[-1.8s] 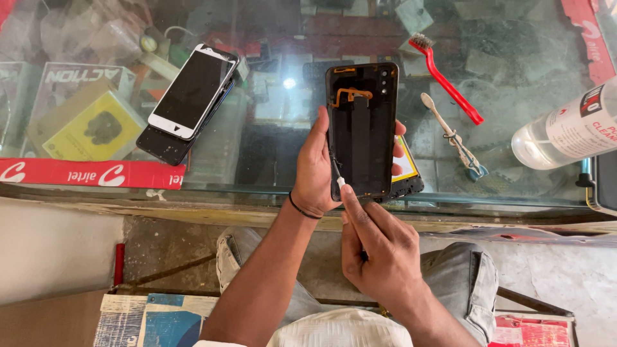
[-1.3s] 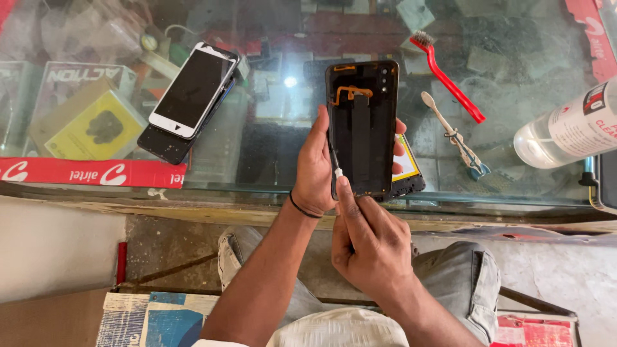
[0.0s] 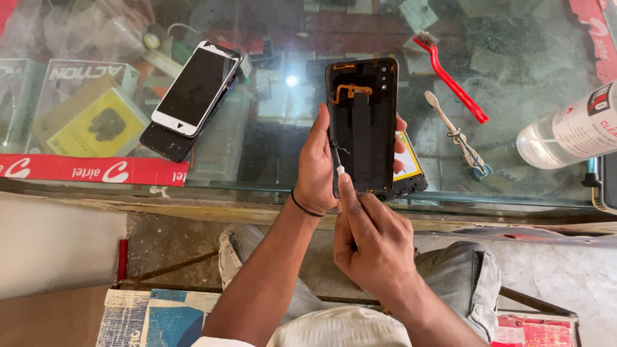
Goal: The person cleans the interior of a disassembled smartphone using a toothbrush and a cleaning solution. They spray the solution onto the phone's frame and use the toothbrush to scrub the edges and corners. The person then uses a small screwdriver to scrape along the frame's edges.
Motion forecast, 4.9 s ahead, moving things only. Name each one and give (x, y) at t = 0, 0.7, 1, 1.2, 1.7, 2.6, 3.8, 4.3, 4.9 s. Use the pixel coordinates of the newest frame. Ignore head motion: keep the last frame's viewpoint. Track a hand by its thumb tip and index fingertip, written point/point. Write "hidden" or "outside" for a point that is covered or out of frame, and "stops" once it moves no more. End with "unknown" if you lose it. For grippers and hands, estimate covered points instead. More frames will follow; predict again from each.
small white-handled screwdriver: (341, 173) (344, 177) (344, 176) (343, 174) (344, 168) (345, 159) (346, 173) (346, 167) (342, 180)
right hand: (350, 212)/(343, 176) (354, 213)/(347, 180) (352, 210)/(345, 179) (354, 208)/(345, 176) (355, 206)/(346, 171) (352, 199)/(347, 162) (356, 206)/(349, 170) (353, 198)/(348, 166) (351, 212)/(346, 180)

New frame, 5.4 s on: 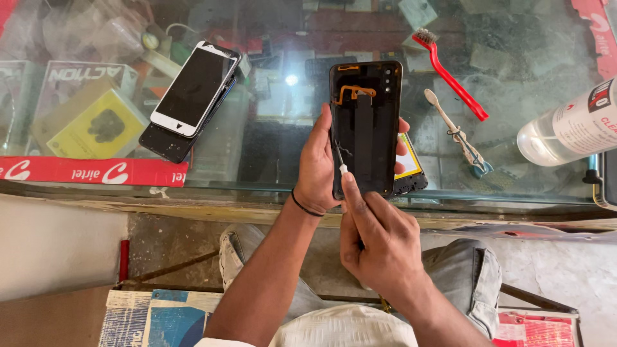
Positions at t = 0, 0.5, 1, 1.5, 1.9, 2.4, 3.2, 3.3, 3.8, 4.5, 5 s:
small white-handled screwdriver: (344, 172) (344, 180) (345, 181) (344, 182) (342, 174) (339, 177) (339, 171) (338, 176) (340, 177) (378, 131) (372, 109)
right hand: (352, 209)/(346, 174) (354, 213)/(346, 179) (356, 215)/(349, 181) (354, 221)/(347, 185) (349, 211)/(345, 176) (347, 217)/(342, 180) (346, 212)/(343, 173) (346, 215)/(342, 181) (347, 213)/(343, 178) (347, 171)/(352, 150) (353, 146)/(352, 137)

